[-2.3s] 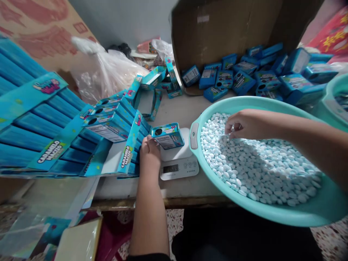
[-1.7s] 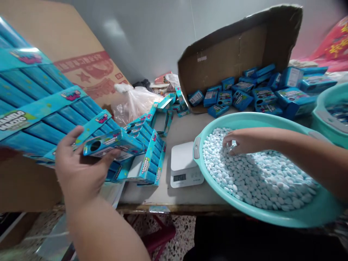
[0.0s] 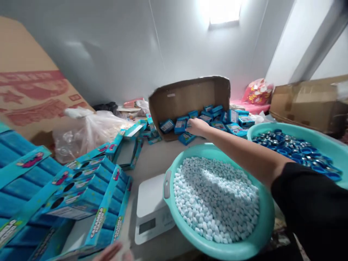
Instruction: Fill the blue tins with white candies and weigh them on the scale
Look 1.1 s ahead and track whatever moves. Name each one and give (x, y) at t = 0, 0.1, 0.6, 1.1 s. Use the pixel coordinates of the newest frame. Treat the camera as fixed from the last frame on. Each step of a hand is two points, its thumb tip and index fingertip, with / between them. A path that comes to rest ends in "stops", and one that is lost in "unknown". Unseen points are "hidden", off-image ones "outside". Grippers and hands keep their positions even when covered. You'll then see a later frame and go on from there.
right hand: (186, 131)/(188, 129) (185, 132)/(186, 127) (190, 135)/(190, 132) (207, 148)/(193, 146)

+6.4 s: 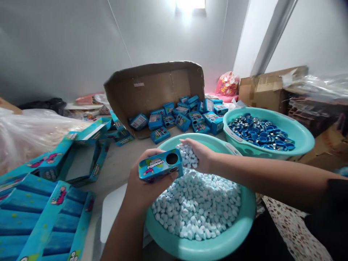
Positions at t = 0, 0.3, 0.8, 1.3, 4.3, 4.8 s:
blue candy tin: (160, 166) (179, 171) (177, 169) (176, 168) hidden (160, 166)
handful of white candies: (188, 155) (190, 142) (187, 147) (187, 150) hidden hidden
left hand: (178, 170)/(165, 156) (188, 180)/(182, 164) (188, 178)/(181, 160) (188, 177)/(177, 157) unknown
right hand: (179, 141)/(178, 148) (186, 127)/(184, 132) (177, 128)/(183, 137) (179, 130)/(184, 141) unknown

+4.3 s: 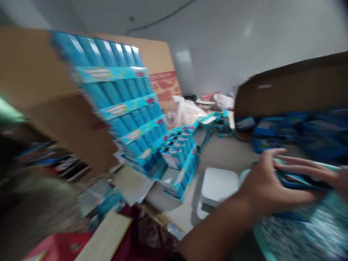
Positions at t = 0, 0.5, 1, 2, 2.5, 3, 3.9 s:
blue candy tin: hidden (285, 179) (268, 156) (277, 169) (309, 195) (304, 193) (303, 192)
handful of white candies: hidden hidden hidden (325, 175) (346, 174) outside outside

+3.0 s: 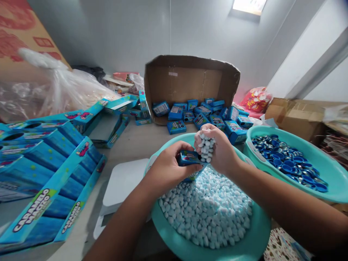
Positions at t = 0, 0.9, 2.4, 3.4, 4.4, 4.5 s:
blue candy tin: (191, 159) (191, 159) (187, 153) (129, 167) stops
left hand: (203, 166)/(194, 152) (204, 165)/(192, 152) (196, 158)/(191, 144) (123, 143)/(128, 136) (90, 132)/(107, 141) (88, 132)/(105, 140)
right hand: (203, 132)/(205, 134) (207, 136)/(212, 144) (216, 119)/(214, 140) (183, 160)/(185, 162) (190, 174)/(192, 171) (190, 175)/(192, 172)

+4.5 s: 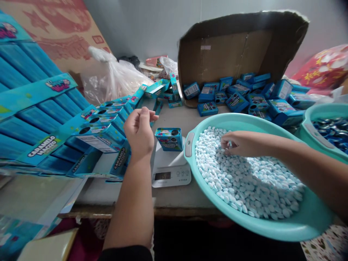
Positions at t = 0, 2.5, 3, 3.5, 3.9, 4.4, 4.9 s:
left hand: (145, 106)/(154, 115) (156, 118)/(158, 120) (181, 125)/(181, 127) (209, 154)/(211, 159) (206, 136)/(212, 135) (178, 130)/(177, 127) (172, 130)/(169, 133)

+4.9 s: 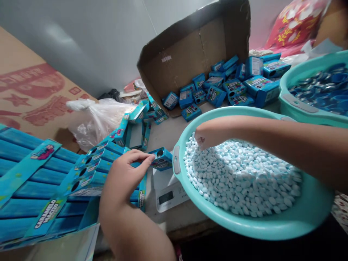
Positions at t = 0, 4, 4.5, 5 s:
blue candy tin: (191, 112) (193, 111) (181, 122) (197, 128)
left hand: (154, 154)/(153, 157) (192, 120)/(189, 108) (181, 126)/(176, 119) (206, 139)/(198, 129)

